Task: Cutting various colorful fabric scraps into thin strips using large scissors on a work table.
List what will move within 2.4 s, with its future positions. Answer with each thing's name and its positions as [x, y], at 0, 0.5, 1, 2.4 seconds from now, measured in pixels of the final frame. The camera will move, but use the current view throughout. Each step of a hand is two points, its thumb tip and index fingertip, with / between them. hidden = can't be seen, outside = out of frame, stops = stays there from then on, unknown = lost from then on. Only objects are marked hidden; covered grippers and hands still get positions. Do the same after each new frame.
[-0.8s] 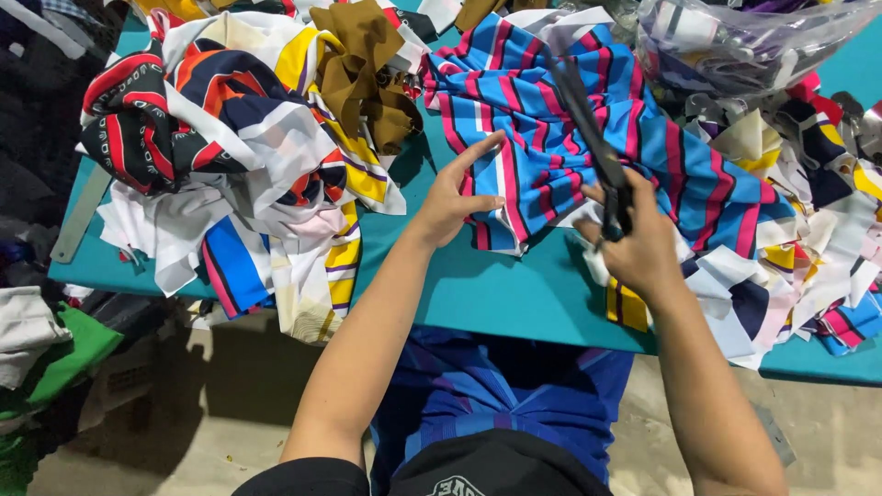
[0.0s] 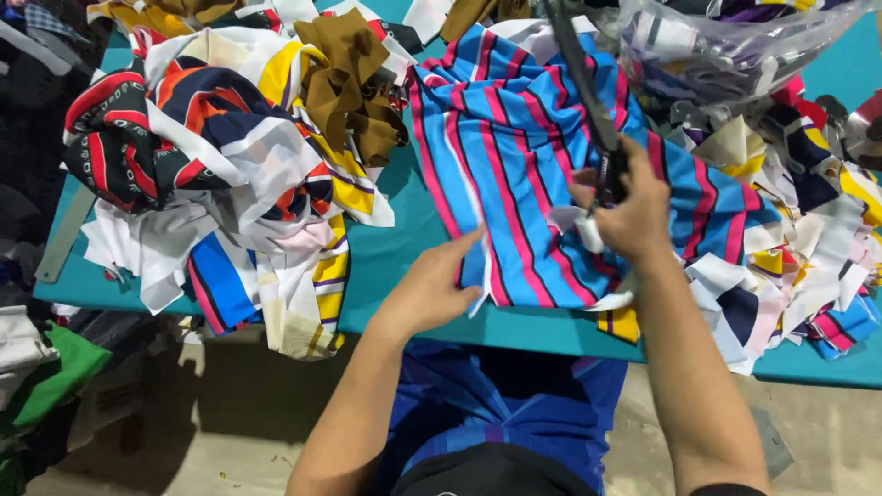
blue fabric with pink stripes: [551, 172] [558, 170] hidden [565, 143]
left hand: [477, 288]/[486, 227] [516, 105]/[532, 83] unknown
right hand: [569, 186]/[613, 136] [584, 173]/[624, 128] [572, 181]/[614, 139] [582, 184]/[613, 139]

